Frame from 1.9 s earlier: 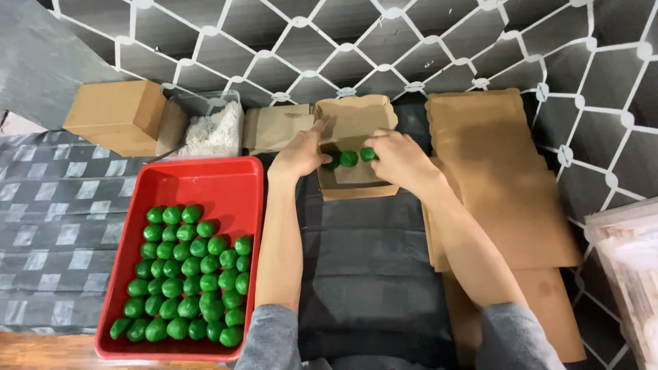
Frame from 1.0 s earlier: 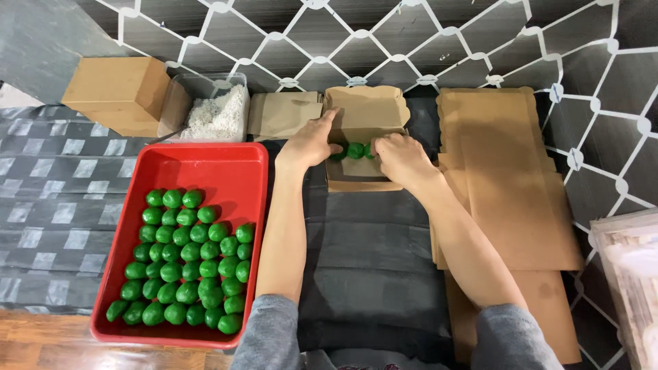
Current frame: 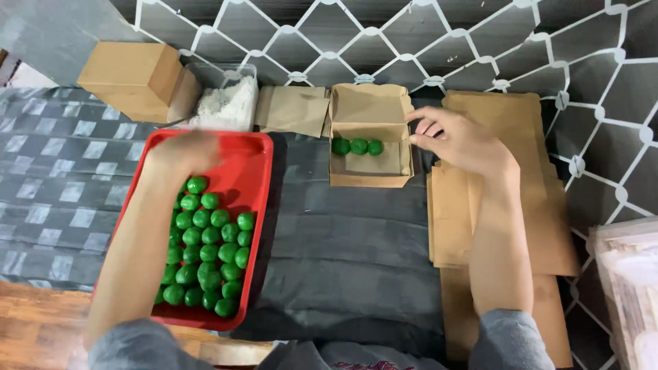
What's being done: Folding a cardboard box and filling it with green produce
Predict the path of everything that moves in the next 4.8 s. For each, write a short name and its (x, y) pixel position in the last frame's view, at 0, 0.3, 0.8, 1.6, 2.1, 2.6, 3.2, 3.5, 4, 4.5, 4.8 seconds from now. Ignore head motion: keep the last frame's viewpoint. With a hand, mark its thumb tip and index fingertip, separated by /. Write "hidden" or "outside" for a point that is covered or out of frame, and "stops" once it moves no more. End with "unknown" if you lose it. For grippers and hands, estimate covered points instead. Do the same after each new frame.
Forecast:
green lime: (196, 184) (197, 184) (239, 144) (388, 130) (393, 151) stops
left hand: (219, 162)/(211, 160) (201, 181)/(203, 175) (244, 148)/(249, 146) (386, 141)/(397, 120) (378, 150)/(391, 144) (381, 154)/(386, 143) (381, 159)/(399, 154) (310, 142)/(323, 127) (164, 195)/(170, 171) (162, 189)/(166, 172) (158, 188)/(156, 175)
right hand: (415, 143)/(408, 119) (404, 160)/(398, 153) (412, 157)/(406, 127) (424, 136)/(419, 109) (408, 159)/(404, 143) (410, 167)/(406, 167) (413, 147)/(408, 130) (412, 141)/(409, 102) (398, 146)/(391, 118) (403, 146)/(401, 111) (414, 144)/(406, 112)

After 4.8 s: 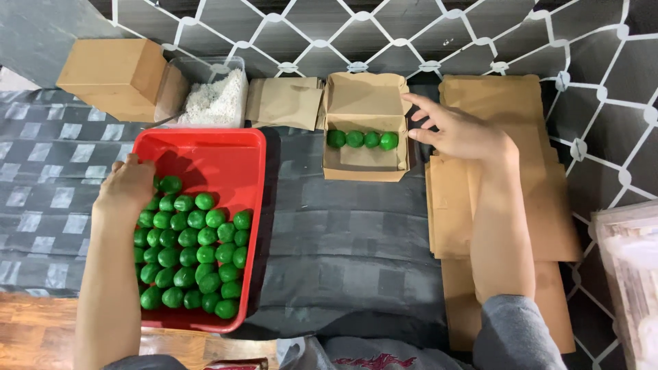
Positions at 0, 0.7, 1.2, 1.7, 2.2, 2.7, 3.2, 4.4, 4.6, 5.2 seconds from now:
green lime: (155, 182) (172, 147) (345, 135) hidden hidden hidden hidden (338, 155) stops
green lime: (171, 185) (171, 185) (171, 185) (171, 185) (171, 185) (171, 185) (171, 185) (176, 184) (185, 180) (328, 143)
left hand: (151, 189)/(148, 175) (179, 162)/(171, 135) (340, 153)/(349, 129) (345, 156)/(348, 144) (335, 138)/(334, 148) (327, 143)/(333, 148) (340, 151)/(340, 149) (174, 180)/(177, 172) (187, 180)/(191, 168) (326, 158)/(336, 132)
right hand: (412, 132)/(402, 99) (413, 144)/(404, 106) (400, 153)/(387, 113) (400, 154)/(389, 118) (399, 153)/(389, 117) (405, 162)/(387, 119) (402, 177)/(387, 134) (410, 153)/(393, 119) (411, 153)/(395, 121) (407, 150)/(396, 114)

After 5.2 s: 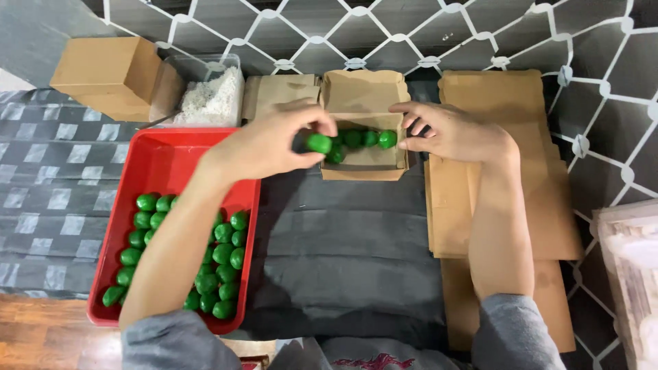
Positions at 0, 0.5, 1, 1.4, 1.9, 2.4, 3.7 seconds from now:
green lime: (320, 144) (367, 153) (361, 155) (360, 155) (358, 154) (351, 155) (351, 155)
left hand: (320, 159)/(330, 132) (362, 161)/(373, 151) (346, 156)/(360, 149) (354, 163)/(362, 147) (354, 163)/(358, 148) (320, 142)/(319, 127) (210, 198)/(205, 175)
right hand: (403, 149)/(392, 112) (403, 151)/(393, 114) (399, 156)/(390, 120) (398, 158)/(388, 122) (397, 160)/(386, 123) (396, 159)/(389, 123) (395, 155)/(383, 124)

